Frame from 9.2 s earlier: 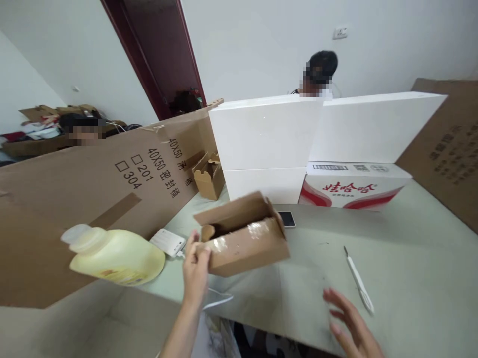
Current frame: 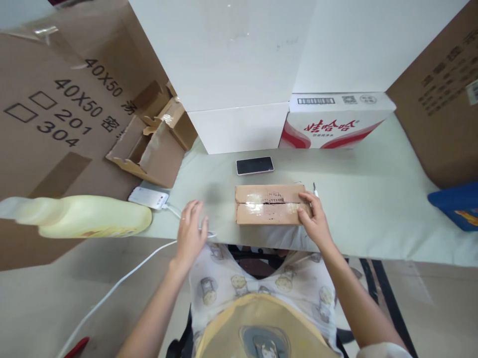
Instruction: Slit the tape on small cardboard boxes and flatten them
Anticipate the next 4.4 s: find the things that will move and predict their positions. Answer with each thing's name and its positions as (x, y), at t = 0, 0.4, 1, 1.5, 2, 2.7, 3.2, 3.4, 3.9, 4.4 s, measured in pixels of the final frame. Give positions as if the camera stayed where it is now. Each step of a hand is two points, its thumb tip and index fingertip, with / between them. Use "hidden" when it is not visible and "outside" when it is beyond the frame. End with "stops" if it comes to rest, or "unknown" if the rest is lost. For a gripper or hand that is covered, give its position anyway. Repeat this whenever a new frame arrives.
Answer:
white utility knife: (315, 191) (315, 191) (303, 197) (277, 200) (318, 212) (309, 180) (319, 175) (323, 173) (256, 198) (297, 196)
left hand: (209, 218)/(210, 205) (249, 212)/(248, 203) (243, 213)/(242, 196) (243, 213)/(241, 195) (247, 226)/(238, 195) (249, 192)/(245, 207) (249, 209)/(246, 192) (244, 207)/(245, 191) stops
right hand: (298, 208)/(297, 196) (316, 202)/(322, 198) (307, 197)/(307, 199) (291, 200)/(287, 203) (318, 216)/(315, 218) (309, 181)/(313, 193) unknown

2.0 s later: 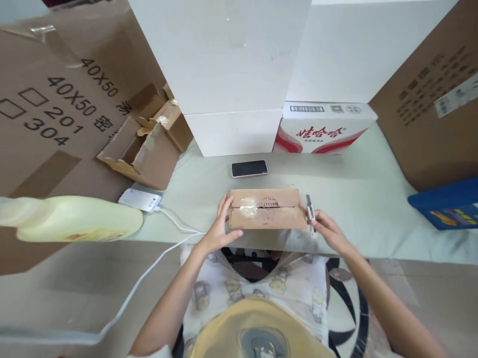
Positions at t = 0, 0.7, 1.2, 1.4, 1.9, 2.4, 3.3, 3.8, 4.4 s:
white utility knife: (310, 212) (302, 181) (312, 176) (316, 174) (253, 199) (292, 197) (342, 186) (310, 197) hidden
left hand: (242, 226)/(233, 196) (244, 193)/(241, 208) (244, 210)/(241, 193) (239, 208)/(240, 192) (239, 211)/(237, 190) (240, 211)/(238, 189) (240, 207)/(241, 190) (242, 228)/(250, 225) (234, 213)/(240, 210)
right hand: (311, 215)/(307, 217) (301, 182)/(305, 194) unknown

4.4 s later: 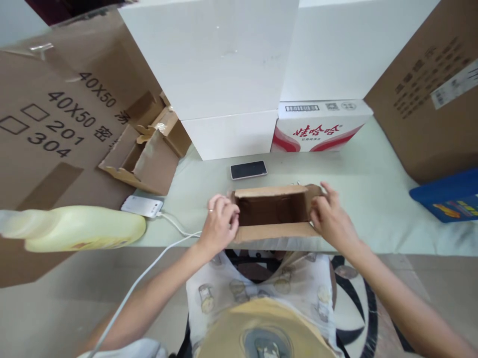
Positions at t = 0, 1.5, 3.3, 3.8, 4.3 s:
small taped cardboard box: (273, 212) (265, 194) (432, 147) (367, 119) (368, 124)
left hand: (234, 216)/(240, 214) (230, 197)/(227, 210) (257, 206)/(253, 195) (208, 209)/(203, 204) (259, 186)/(261, 175)
right hand: (310, 207)/(306, 204) (268, 233)/(265, 220) (412, 189)/(417, 182) (355, 134)/(361, 128) (353, 143)/(362, 134)

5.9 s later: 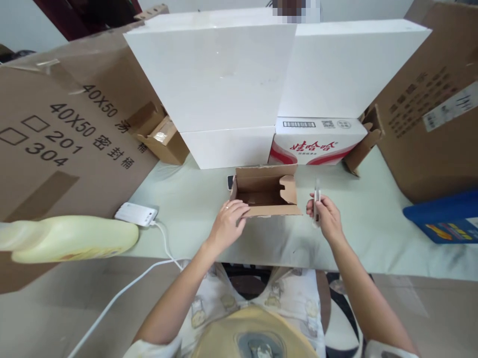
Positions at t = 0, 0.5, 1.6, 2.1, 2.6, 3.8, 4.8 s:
small taped cardboard box: (265, 192) (265, 201) (261, 209) (272, 225) (260, 214) (262, 217) (264, 213)
white utility knife: (317, 202) (303, 201) (297, 201) (307, 198) hidden (283, 215) (310, 209)
left hand: (242, 215)/(251, 212) (240, 225)/(232, 199) (239, 231)/(240, 200) unknown
right hand: (313, 200)/(308, 198) (297, 207)/(296, 201) (289, 205)/(286, 195) (305, 196)/(296, 192) (281, 205)/(281, 211) (306, 217)/(297, 220) (308, 219)/(307, 212)

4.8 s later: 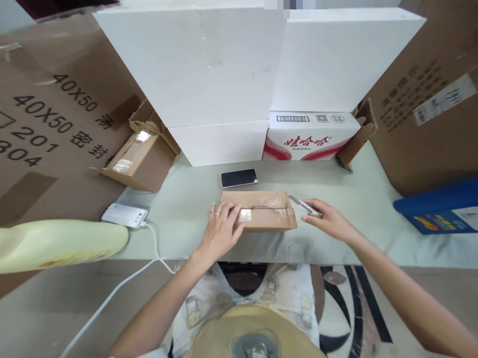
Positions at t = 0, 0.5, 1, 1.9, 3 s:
small taped cardboard box: (258, 211) (256, 213) (258, 217) (254, 214) (263, 221)
white utility knife: (305, 206) (288, 213) (304, 226) (281, 222) (313, 185)
left hand: (240, 223)/(241, 209) (244, 232)/(245, 216) (229, 220)/(241, 204) (236, 214)/(230, 216) (221, 250)/(231, 236)
right hand: (302, 215)/(302, 209) (286, 227)/(285, 209) (292, 225)/(301, 228) (284, 225)/(280, 216) (301, 188)/(296, 191)

